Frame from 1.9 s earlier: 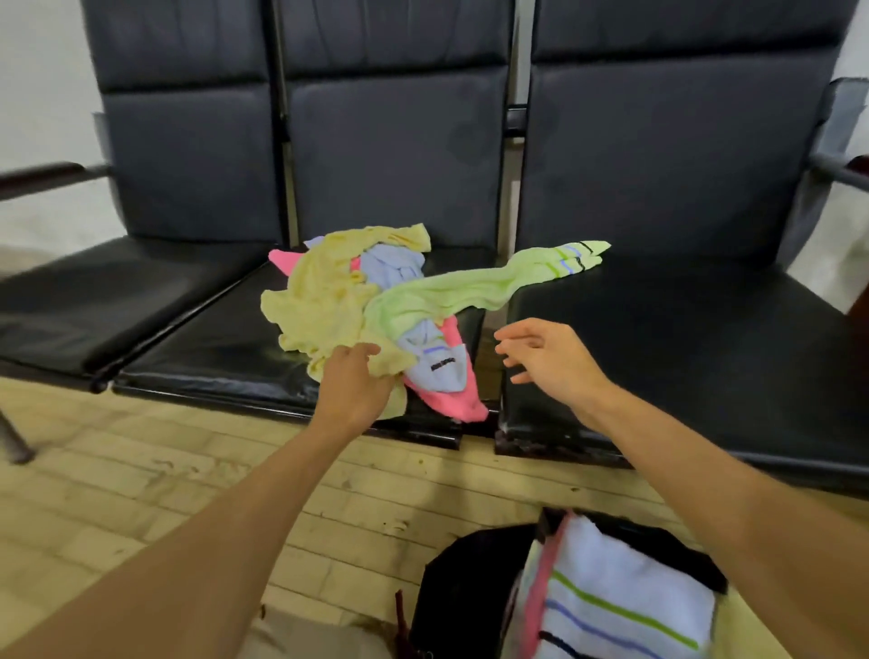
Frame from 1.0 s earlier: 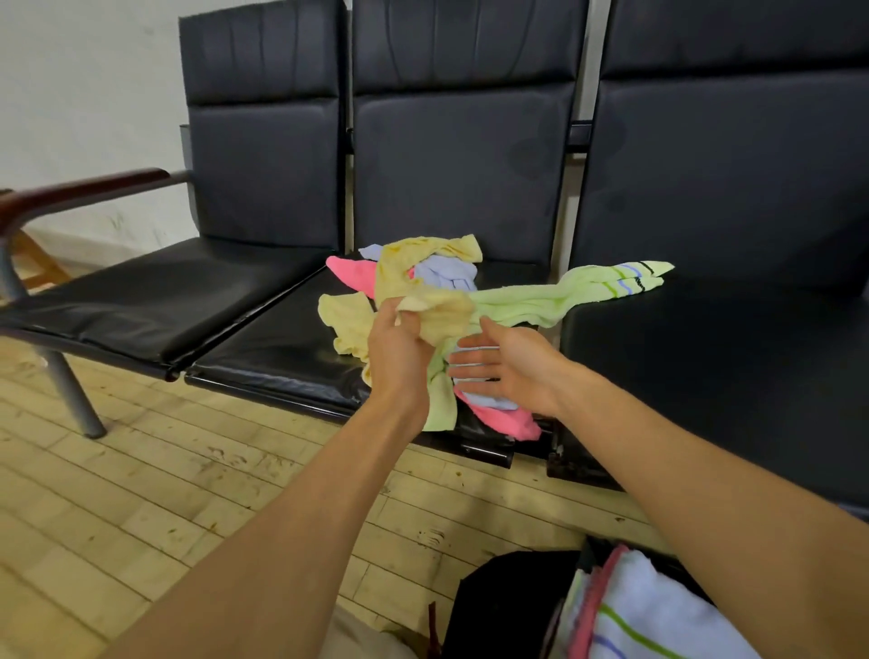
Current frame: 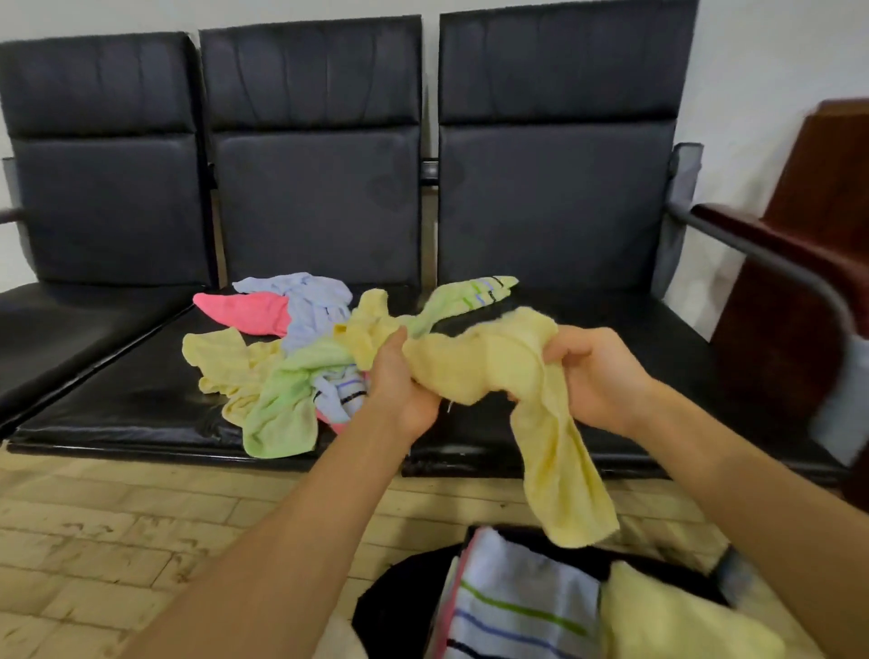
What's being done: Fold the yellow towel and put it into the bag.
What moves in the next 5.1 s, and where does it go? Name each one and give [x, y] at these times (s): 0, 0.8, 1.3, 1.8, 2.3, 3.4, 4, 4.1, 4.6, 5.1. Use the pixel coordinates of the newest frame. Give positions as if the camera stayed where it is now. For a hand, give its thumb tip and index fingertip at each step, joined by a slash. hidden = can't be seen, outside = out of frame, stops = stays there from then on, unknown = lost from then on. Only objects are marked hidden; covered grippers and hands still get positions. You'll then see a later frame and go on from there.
yellow towel: [509, 367] [558, 433] [606, 486] [595, 504] [602, 514] [637, 507] [622, 545] [629, 541] [624, 518] [614, 508]
left hand: [409, 332]/[441, 330] [556, 365]/[568, 356] [600, 415]/[582, 457] [570, 409]/[594, 419] [596, 457]/[600, 438] [553, 412]/[564, 425] [553, 448]/[568, 471] [560, 457]/[574, 478] [516, 396]/[537, 404] [546, 407]/[547, 411]
right hand: [539, 356]/[503, 340] [600, 360]/[557, 392] [669, 410]/[651, 426] [637, 483]/[618, 489] [659, 449]/[630, 471] [775, 415]/[750, 394] [767, 417]/[744, 388] [774, 417]/[748, 388] [749, 420]/[723, 400] [774, 417]/[751, 392]

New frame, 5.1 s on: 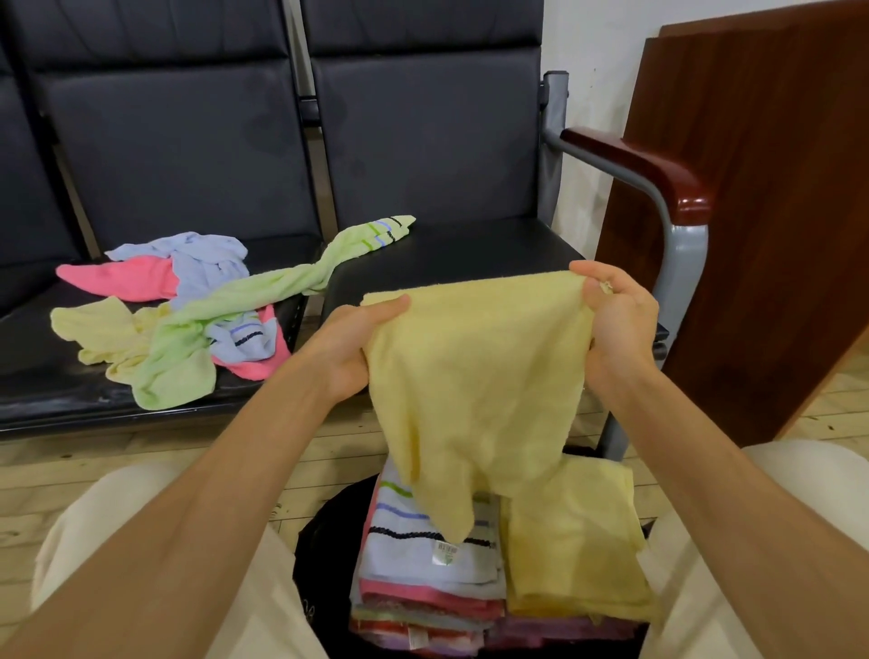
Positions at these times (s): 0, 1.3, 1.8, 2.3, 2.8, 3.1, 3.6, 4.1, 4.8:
yellow towel: [478, 380] [460, 352] [468, 239] [460, 286] [477, 269] [470, 273] [465, 264] [457, 235] [446, 318]
left hand: [413, 305]/[419, 311] [316, 218]/[315, 201] [282, 8]/[290, 18] [281, 66]/[296, 58] [266, 82]/[271, 66] [239, 67]/[247, 58] [242, 49]/[258, 62] [283, 87]/[264, 74] [324, 294]/[329, 295]
right hand: [591, 284]/[570, 264] [596, 266]/[593, 206] [715, 55]/outside [696, 33]/outside [702, 68]/[691, 42] [686, 63]/[698, 33] [693, 79]/[701, 81] [616, 68]/[609, 81] [551, 290]/[544, 307]

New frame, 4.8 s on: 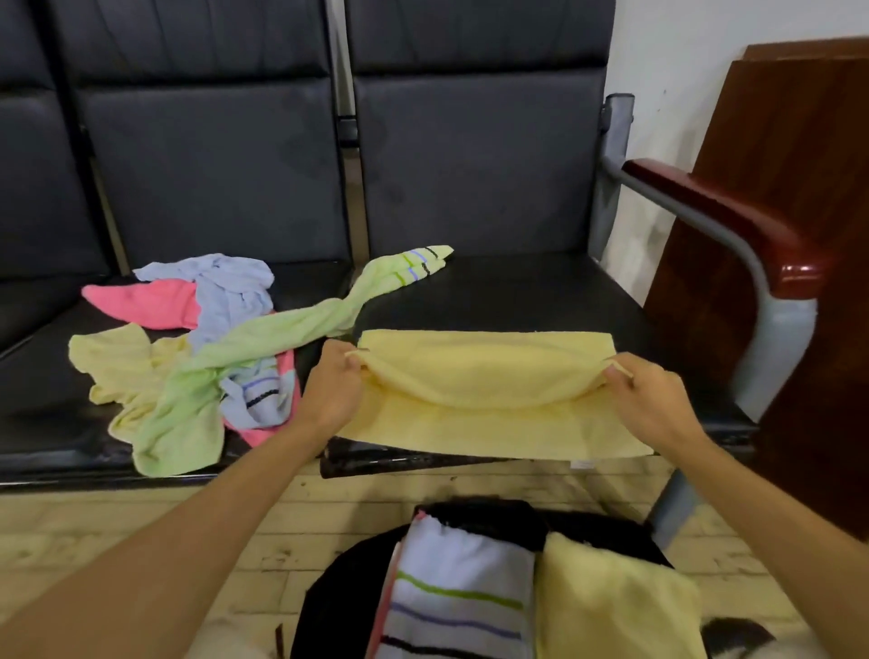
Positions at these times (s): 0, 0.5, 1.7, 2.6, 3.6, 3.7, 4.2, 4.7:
yellow towel: [486, 390] [489, 399] [485, 401] [532, 404] [537, 417] [543, 418] [542, 468] [618, 589]
left hand: [349, 354]/[354, 354] [337, 369]/[353, 368] [383, 383]/[372, 382] [553, 341]/[545, 339] [471, 415]/[490, 400] [473, 416]/[491, 415] [499, 453]/[506, 453] [567, 540]/[553, 531]
right hand: [613, 367]/[603, 383] [626, 374]/[621, 390] [582, 378]/[599, 377] [581, 381]/[579, 384] [599, 358]/[579, 357] [598, 351]/[581, 362] [599, 402]/[581, 412] [694, 566]/[698, 569]

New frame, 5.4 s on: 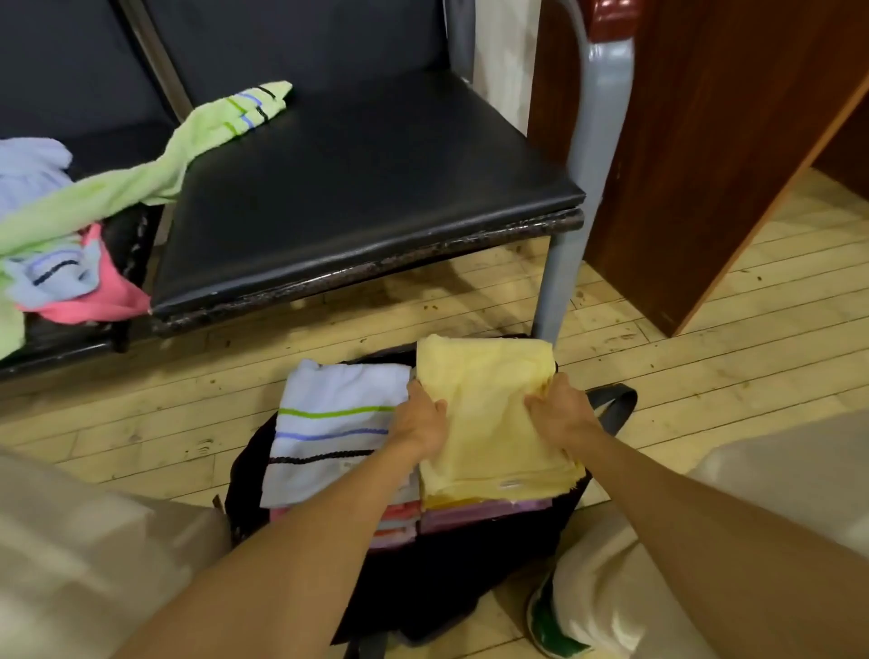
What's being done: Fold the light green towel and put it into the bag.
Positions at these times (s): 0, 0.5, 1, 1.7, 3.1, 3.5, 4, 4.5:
light green striped towel: [95, 197] [95, 197] [95, 197] [61, 208] [391, 240] [375, 254] [393, 266] [354, 333]
left hand: [439, 394]/[417, 379] [321, 333]/[333, 319] [20, 258]/[35, 242] outside [312, 177]/[339, 188] [335, 199]/[358, 202] [309, 185]/[338, 213] [266, 206]/[275, 214]
right hand: [531, 391]/[550, 388] [398, 288]/[405, 277] [108, 212]/[115, 204] [70, 217]/[69, 210] [361, 177]/[350, 161] [357, 184]/[360, 208] [391, 208]/[363, 199] [342, 318]/[337, 333]

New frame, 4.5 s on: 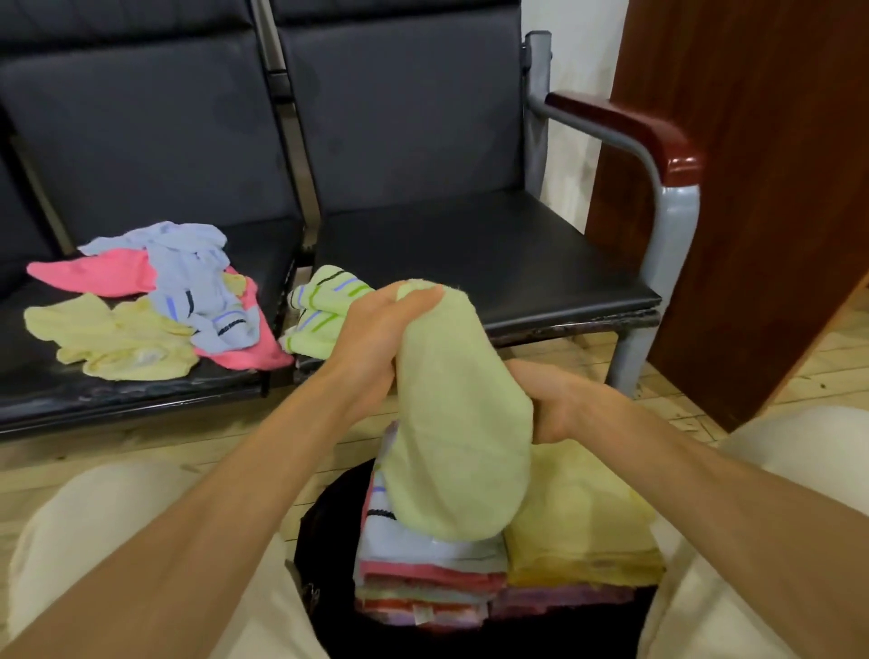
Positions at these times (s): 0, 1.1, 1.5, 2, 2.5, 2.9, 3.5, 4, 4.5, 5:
light green striped towel: [455, 401] [448, 393] [456, 407] [496, 357] [483, 364] [483, 374] [462, 255] [464, 279] [461, 267] [459, 292]
left hand: [442, 296]/[450, 302] [410, 433]/[413, 414] [406, 357]/[416, 373] [358, 240]/[398, 234] [336, 272]/[354, 282] [336, 259]/[340, 271] [215, 13]/[238, 18] [272, 55]/[273, 54] [243, 38]/[272, 21] [219, 56]/[252, 56]
right hand: [465, 385]/[455, 398] [520, 343]/[512, 334] [498, 363]/[490, 375] [603, 225]/[585, 214] [602, 235]/[602, 238] [632, 233]/[642, 240] [723, 14]/[703, 11] [706, 87]/[700, 107] [681, 109]/[698, 107] [688, 86]/[683, 82]

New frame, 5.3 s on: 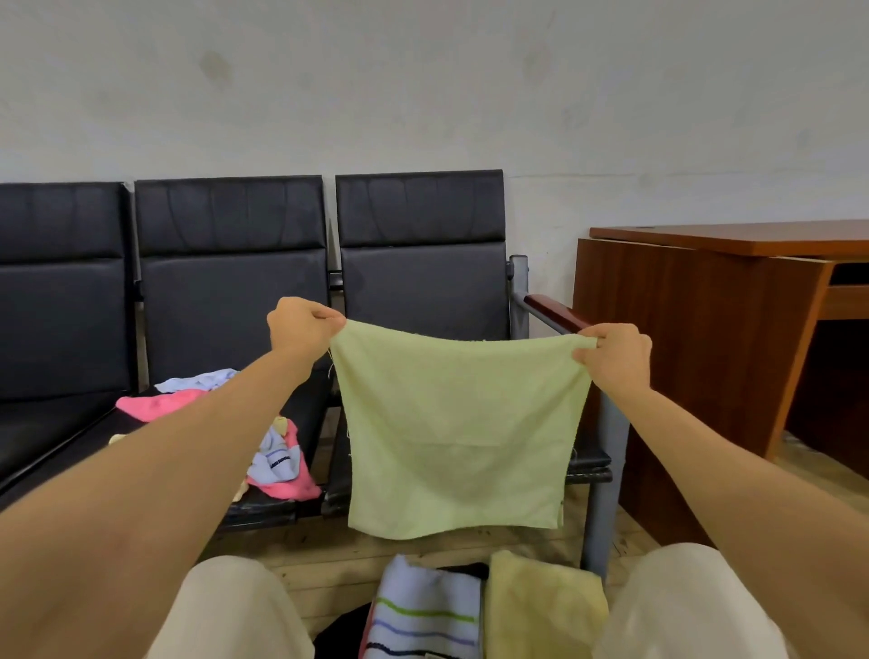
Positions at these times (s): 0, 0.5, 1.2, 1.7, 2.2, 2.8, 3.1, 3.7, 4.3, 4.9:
light green striped towel: [459, 435] [446, 436] [438, 404] [441, 436] [440, 441] [439, 446] [439, 448] [461, 447] [470, 441] [481, 449]
left hand: [333, 319]/[336, 317] [313, 314]/[321, 318] [335, 323]/[321, 316] [344, 410]/[348, 412] [351, 454]/[354, 462] [364, 461]/[346, 467] [363, 445]/[361, 447] [412, 392]/[413, 394] [504, 425]/[512, 437] [437, 461]/[446, 451]
right hand: [575, 347]/[583, 330] [563, 336]/[568, 333] [523, 298]/[524, 302] [516, 392]/[510, 396] [525, 423]/[522, 430] [528, 439]/[539, 439] [513, 442]/[529, 452] [513, 436]/[514, 438] [517, 432]/[507, 436] [509, 418]/[501, 425]

